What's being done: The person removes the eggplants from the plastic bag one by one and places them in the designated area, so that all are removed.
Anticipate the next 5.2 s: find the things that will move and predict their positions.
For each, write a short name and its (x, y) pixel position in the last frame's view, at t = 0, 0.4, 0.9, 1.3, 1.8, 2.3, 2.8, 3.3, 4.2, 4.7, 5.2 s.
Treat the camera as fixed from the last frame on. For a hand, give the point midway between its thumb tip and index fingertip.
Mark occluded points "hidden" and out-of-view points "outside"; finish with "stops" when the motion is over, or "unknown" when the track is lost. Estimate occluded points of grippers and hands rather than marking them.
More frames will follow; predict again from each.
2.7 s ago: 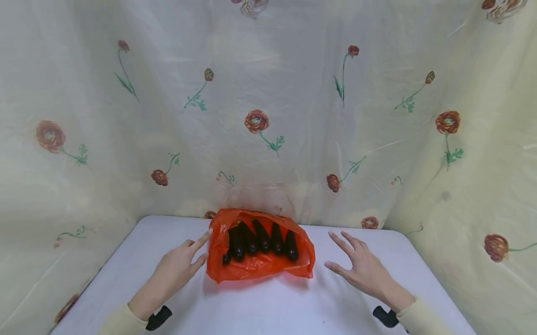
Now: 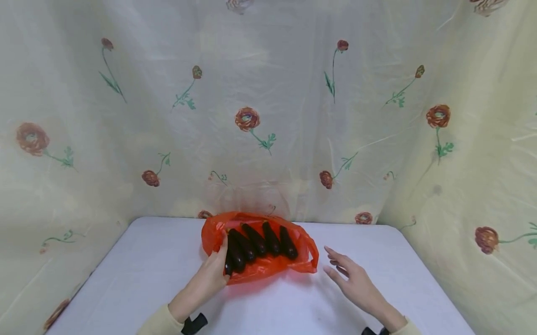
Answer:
left hand: (237, 247) (240, 252) (242, 255) stops
right hand: (324, 250) (330, 243) (331, 236) (323, 230) (309, 228) (298, 229) (295, 227) (294, 224) (298, 222) (294, 226) (289, 232)

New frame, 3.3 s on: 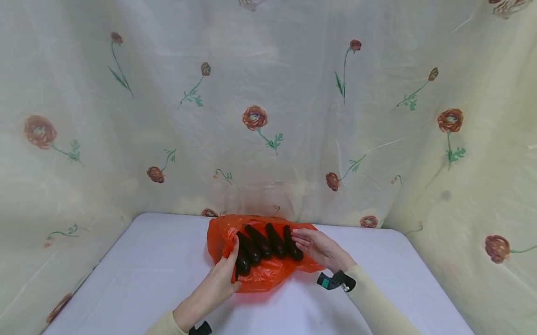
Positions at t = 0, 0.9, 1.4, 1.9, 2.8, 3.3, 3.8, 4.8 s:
dark purple eggplant: (292, 244) (292, 244) (292, 244) (293, 247) (291, 248) (290, 247) (288, 248) (294, 257)
left hand: (249, 253) (250, 256) (249, 256) (249, 255) (247, 253) (246, 252) (245, 251) (237, 242)
right hand: (299, 225) (303, 223) (299, 227) (293, 234) (295, 233) (296, 234) (297, 235) (302, 245)

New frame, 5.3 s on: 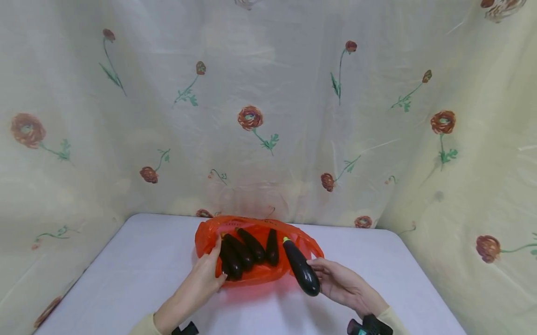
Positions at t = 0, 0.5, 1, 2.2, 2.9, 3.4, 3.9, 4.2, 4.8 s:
dark purple eggplant: (301, 267) (312, 266) (328, 255) (347, 256) (341, 261) stops
right hand: (310, 254) (323, 254) (337, 243) (350, 247) (345, 252) stops

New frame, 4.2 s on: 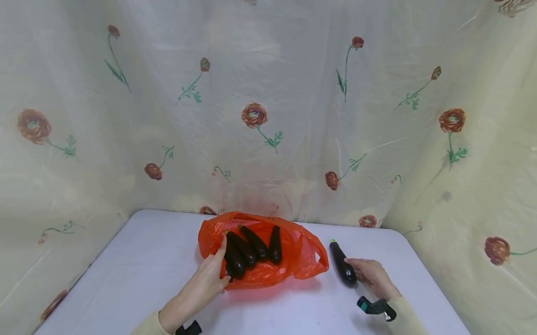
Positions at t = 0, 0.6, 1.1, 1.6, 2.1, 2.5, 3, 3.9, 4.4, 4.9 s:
right hand: (349, 254) (351, 254) (353, 253) (358, 248) (357, 239) (348, 233) (334, 230) (305, 231) (292, 231) (287, 229)

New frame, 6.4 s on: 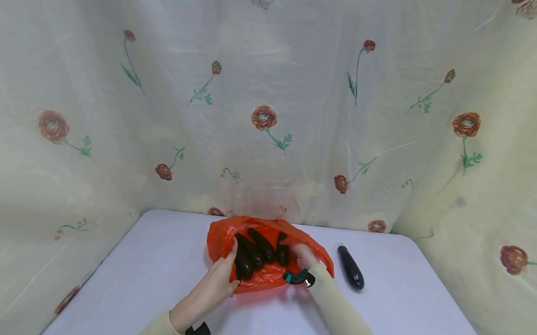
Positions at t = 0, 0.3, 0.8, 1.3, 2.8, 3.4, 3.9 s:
dark purple eggplant: hidden (282, 250) (282, 251) (278, 247) (288, 279) (313, 277) (336, 267)

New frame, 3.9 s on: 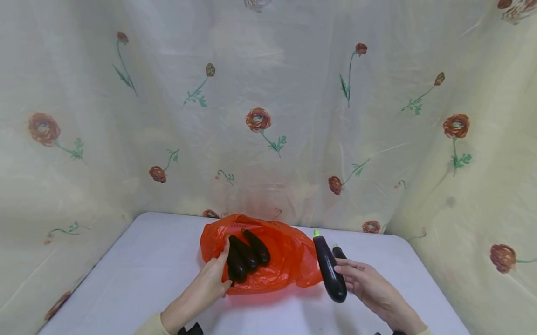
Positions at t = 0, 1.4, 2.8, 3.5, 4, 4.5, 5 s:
dark purple eggplant: (330, 267) (372, 259) (368, 271) stops
right hand: (335, 258) (374, 251) (370, 260) (371, 260) (373, 259) (376, 257) (380, 255)

